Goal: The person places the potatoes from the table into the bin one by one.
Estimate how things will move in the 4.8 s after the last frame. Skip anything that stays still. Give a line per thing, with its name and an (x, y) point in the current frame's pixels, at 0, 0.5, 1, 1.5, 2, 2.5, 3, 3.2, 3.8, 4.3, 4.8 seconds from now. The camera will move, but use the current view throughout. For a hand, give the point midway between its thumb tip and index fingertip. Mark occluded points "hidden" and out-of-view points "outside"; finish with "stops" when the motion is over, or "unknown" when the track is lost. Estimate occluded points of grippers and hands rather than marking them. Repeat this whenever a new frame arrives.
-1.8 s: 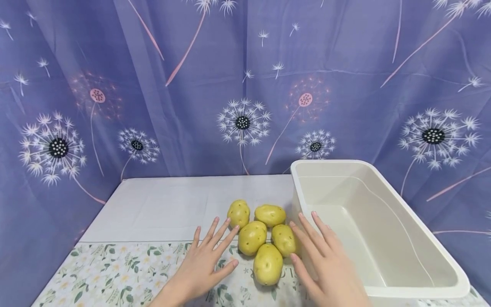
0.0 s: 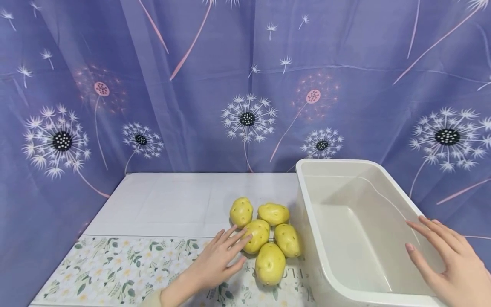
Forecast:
left hand: (252, 246) (253, 243) (253, 236) (254, 229) (254, 222) (254, 217) (256, 214) (256, 214) (255, 212) (253, 213) (248, 218)
right hand: (409, 229) (420, 224) (410, 224) (404, 226) (401, 228) stops

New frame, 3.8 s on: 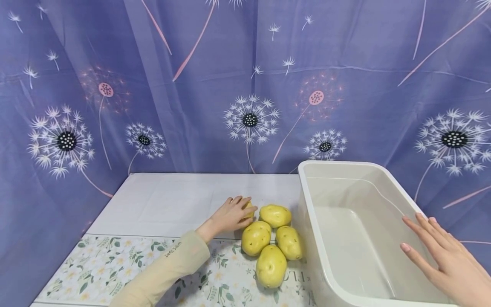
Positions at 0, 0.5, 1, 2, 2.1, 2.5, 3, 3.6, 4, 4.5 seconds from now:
left hand: (257, 214) (254, 215) (249, 219) stops

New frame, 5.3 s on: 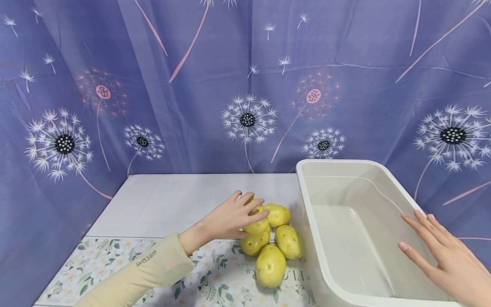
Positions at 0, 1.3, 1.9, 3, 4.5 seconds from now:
yellow potato: (255, 219) (288, 217) (308, 219) (335, 216) (350, 216)
left hand: (261, 225) (297, 223) (320, 223) (340, 212) (356, 215)

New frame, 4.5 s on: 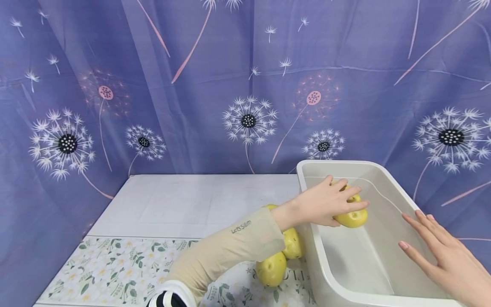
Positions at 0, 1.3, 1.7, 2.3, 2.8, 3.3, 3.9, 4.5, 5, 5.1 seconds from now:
yellow potato: (351, 209) (354, 215) (353, 215) (357, 270) stops
left hand: (356, 215) (359, 221) (359, 221) (361, 222) (356, 219) (352, 217) (346, 219) (330, 220) (322, 218) (320, 217)

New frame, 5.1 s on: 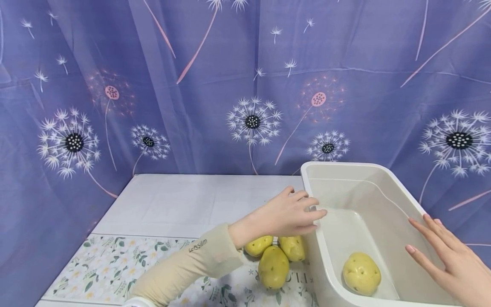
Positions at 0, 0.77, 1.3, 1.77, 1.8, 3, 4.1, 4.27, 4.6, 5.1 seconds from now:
left hand: (324, 220) (306, 219) (293, 224) (282, 227) (282, 227) (271, 238) (269, 251) stops

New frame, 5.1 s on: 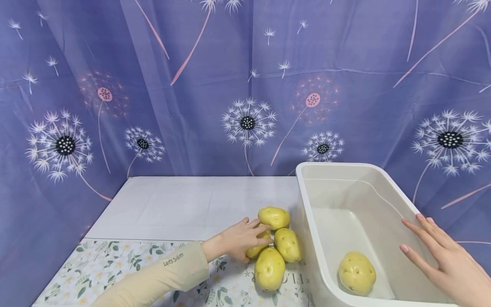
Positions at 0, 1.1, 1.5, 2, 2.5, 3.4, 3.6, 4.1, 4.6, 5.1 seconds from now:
yellow potato: (257, 242) (257, 242) (256, 241) (256, 240) (257, 239) (260, 241) (262, 241) (264, 239) (267, 231) (273, 226)
left hand: (264, 252) (263, 252) (263, 252) (262, 250) (262, 250) (267, 251) (269, 251) (272, 250) (276, 243) (280, 236)

